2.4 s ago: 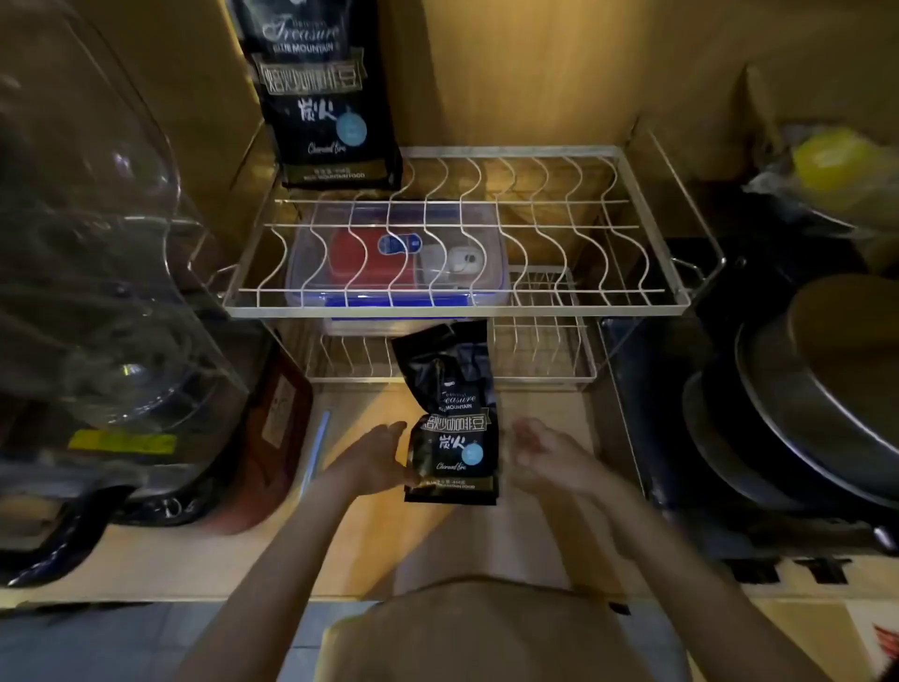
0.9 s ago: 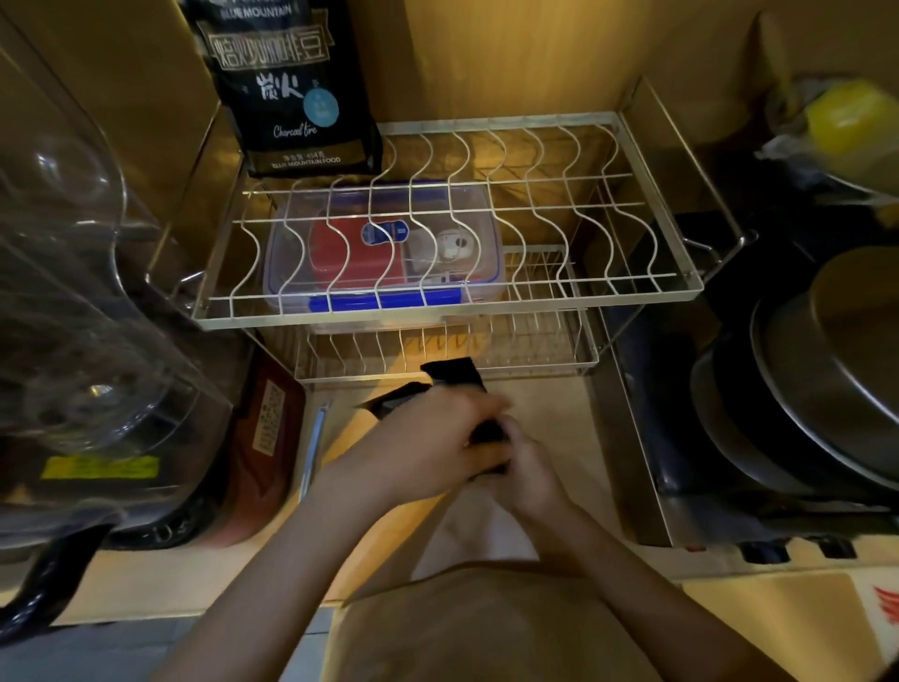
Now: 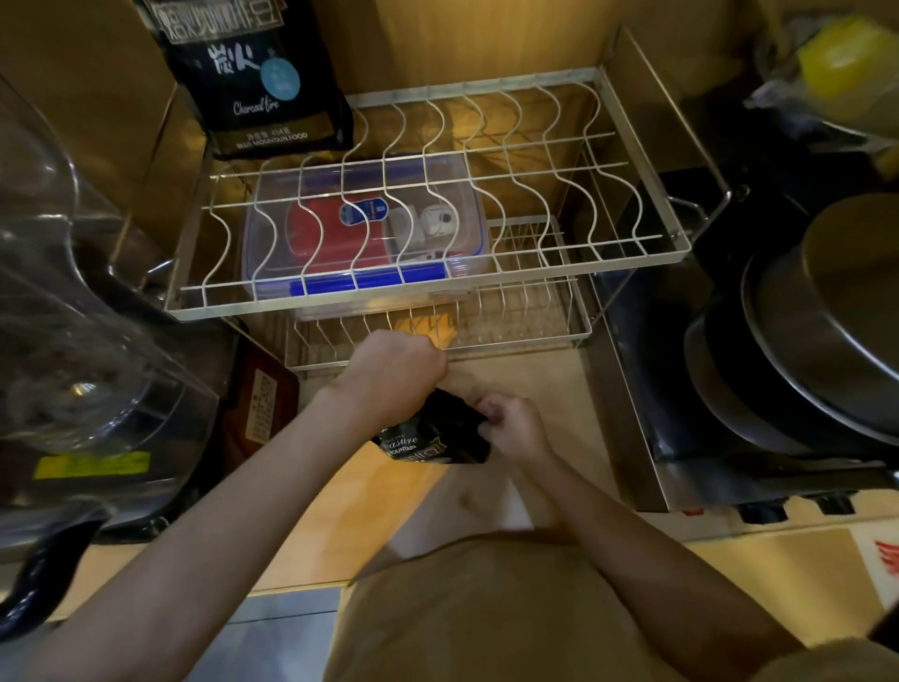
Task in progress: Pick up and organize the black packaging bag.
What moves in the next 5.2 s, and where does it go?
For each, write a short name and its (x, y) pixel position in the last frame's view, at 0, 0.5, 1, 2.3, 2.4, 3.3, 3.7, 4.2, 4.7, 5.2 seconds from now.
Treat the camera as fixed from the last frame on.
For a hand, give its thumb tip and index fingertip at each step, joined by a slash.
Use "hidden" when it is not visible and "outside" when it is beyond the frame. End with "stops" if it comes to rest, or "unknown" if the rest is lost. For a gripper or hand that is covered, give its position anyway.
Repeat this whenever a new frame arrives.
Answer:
black coffee bean bag: (435, 429) (441, 427) (442, 419) (451, 404) (449, 399) (491, 416) (475, 426) (485, 421) (476, 425) (472, 423)
left hand: (425, 369)/(416, 378) (433, 372)/(429, 376) (433, 366)/(427, 368) (430, 418)/(416, 342) (420, 454)/(393, 373) (471, 457)/(440, 403) (468, 453)/(436, 398) (464, 462)/(431, 407) (470, 465)/(442, 389) (470, 461)/(451, 413)
right hand: (484, 430)/(474, 418) (475, 416)/(471, 407) (485, 425)/(480, 412) (469, 407)/(464, 373) (471, 400)/(465, 372) (452, 357)/(465, 372) (455, 381)/(454, 379) (449, 374)/(454, 374) (459, 398)/(454, 396) (436, 395)/(431, 407)

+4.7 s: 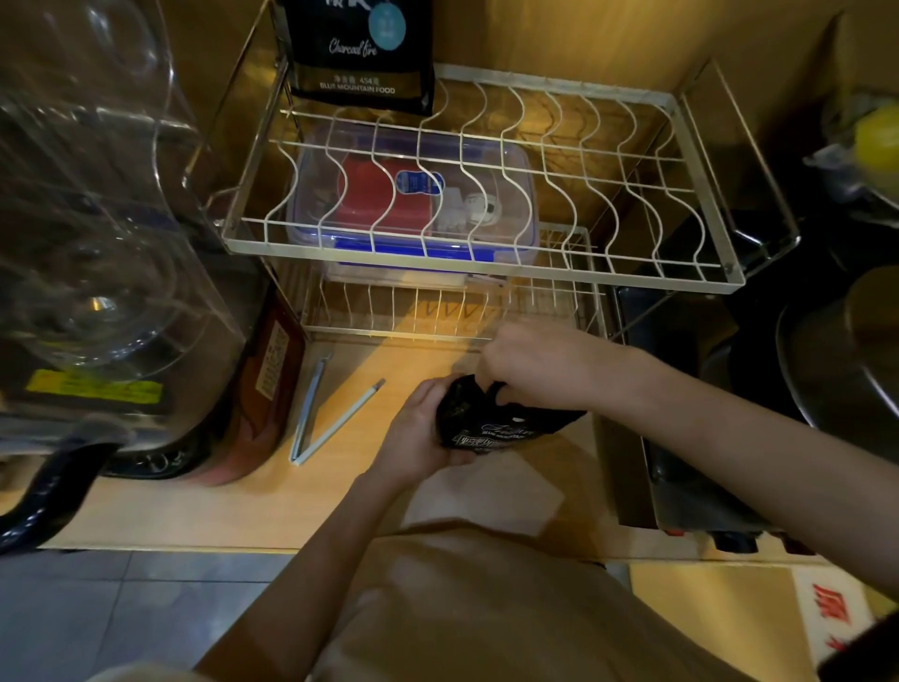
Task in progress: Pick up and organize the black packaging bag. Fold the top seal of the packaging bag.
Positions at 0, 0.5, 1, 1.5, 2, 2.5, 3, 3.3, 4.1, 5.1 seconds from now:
black coffee bean bag: (499, 418) (498, 415) (497, 417) (492, 419) (488, 420) (489, 411) (490, 416) (487, 414) (481, 397) (477, 403)
left hand: (480, 457)/(462, 376) (482, 452)/(468, 402) (450, 446)/(437, 418) (450, 434)/(442, 435) (467, 427)/(450, 425) (493, 426)/(477, 357) (476, 422)/(472, 397) (487, 405)/(478, 387) (469, 358)/(474, 369) (454, 438)/(449, 383)
right hand: (496, 388)/(489, 385) (478, 381)/(468, 391) (466, 383)/(452, 369) (447, 383)/(437, 383) (445, 387)/(433, 385) (431, 359)/(417, 357) (484, 365)/(478, 364) (480, 370)/(469, 361) (521, 387)/(511, 375) (495, 471)/(497, 405)

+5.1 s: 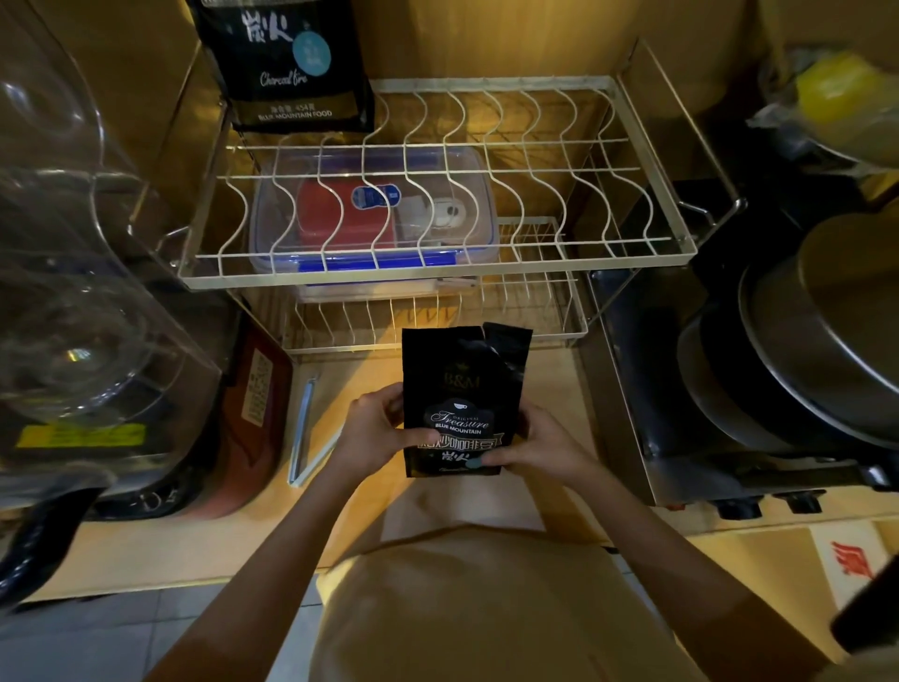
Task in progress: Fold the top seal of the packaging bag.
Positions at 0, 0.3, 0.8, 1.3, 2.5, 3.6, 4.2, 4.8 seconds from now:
black coffee bean bag: (459, 402) (456, 401) (467, 401) (461, 384) (441, 387) (469, 403) (463, 398) (464, 396)
left hand: (439, 439)/(430, 386) (434, 419)/(423, 387) (427, 415)/(424, 418) (426, 414)/(425, 404) (414, 410)/(420, 397) (438, 419)/(426, 380) (438, 380)/(444, 379) (427, 357)/(406, 320)
right hand: (485, 468)/(481, 402) (480, 456)/(480, 399) (482, 455)/(487, 395) (481, 430)/(485, 367) (488, 398)/(494, 400) (512, 383)/(512, 379) (495, 386)/(492, 361) (506, 360)/(518, 334)

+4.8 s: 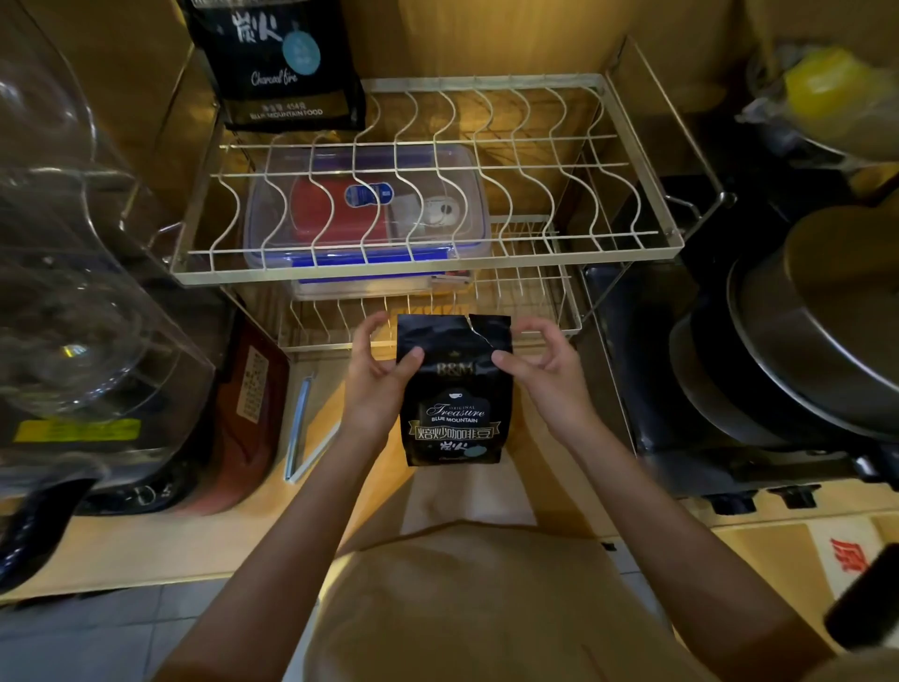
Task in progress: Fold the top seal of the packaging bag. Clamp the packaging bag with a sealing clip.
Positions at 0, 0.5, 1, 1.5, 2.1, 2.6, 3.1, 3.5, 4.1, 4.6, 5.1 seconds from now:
black coffee bean bag: (455, 392) (457, 402) (456, 421) (457, 424) (463, 418) (452, 426) (456, 427) (458, 427) (452, 430) (457, 438) (457, 445)
light blue sealing clip: (305, 435) (305, 435) (305, 435) (305, 435) (321, 416) (343, 402) (426, 381) (453, 382) (460, 385) (479, 392) (492, 394)
left hand: (419, 353)/(397, 318) (432, 379)/(438, 347) (435, 392)/(436, 373) (430, 387)/(434, 382) (323, 461)/(306, 433) (326, 446)/(326, 435) (390, 410)/(389, 380) (411, 401)/(426, 369) (405, 404)/(425, 376) (445, 409)/(448, 389) (479, 405)/(484, 388)
right hand: (497, 356)/(507, 330) (491, 384)/(481, 346) (486, 390)/(479, 367) (489, 384)/(484, 367) (492, 375)/(485, 365) (479, 380)/(475, 373) (486, 386)/(475, 372) (484, 386)/(476, 365) (485, 414)/(500, 335) (494, 397)/(492, 379) (495, 403)/(494, 380)

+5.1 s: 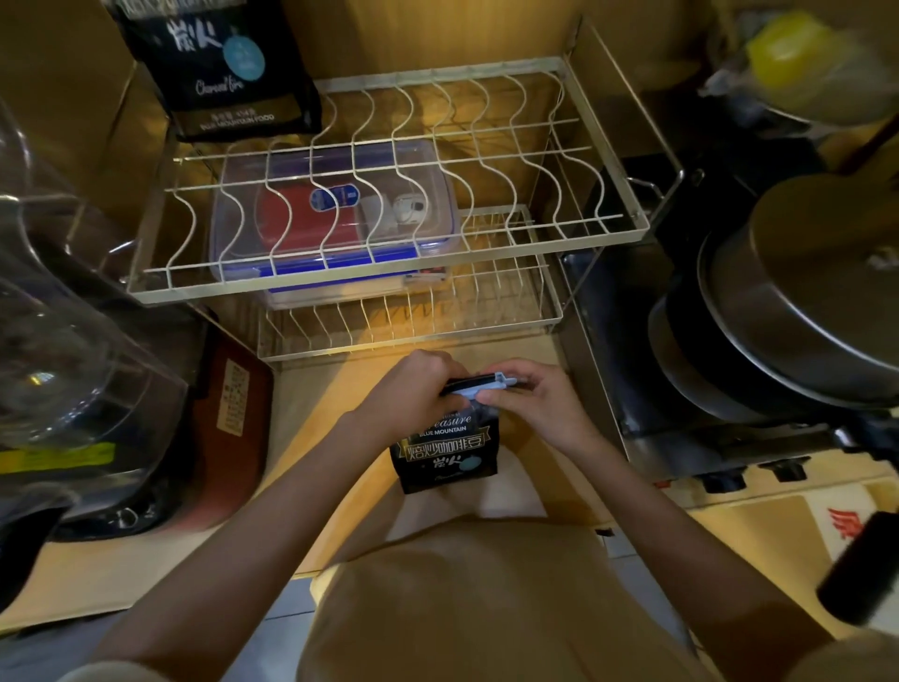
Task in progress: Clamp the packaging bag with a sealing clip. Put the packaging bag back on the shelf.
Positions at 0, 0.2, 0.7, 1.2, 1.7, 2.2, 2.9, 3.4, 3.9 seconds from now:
black coffee bean bag: (447, 440) (448, 440) (452, 436) (452, 444) (446, 427) (452, 437) (463, 321) outside outside
light blue sealing clip: (471, 388) (474, 387) (486, 384) (484, 392) (452, 387) (455, 400) (469, 231) outside outside
left hand: (466, 399)/(471, 382) (465, 396)/(472, 382) (474, 388)/(482, 373) (476, 395)/(484, 378) (430, 488)/(409, 402) (444, 494)/(425, 419) (410, 398)/(415, 320) (374, 15)/outside outside
right hand: (483, 396)/(481, 373) (496, 391)/(491, 378) (501, 388)/(515, 394) (506, 397)/(516, 400) (503, 387)/(500, 383) (483, 490)/(475, 433) (512, 392)/(502, 325) (517, 25)/outside (445, 28)/outside

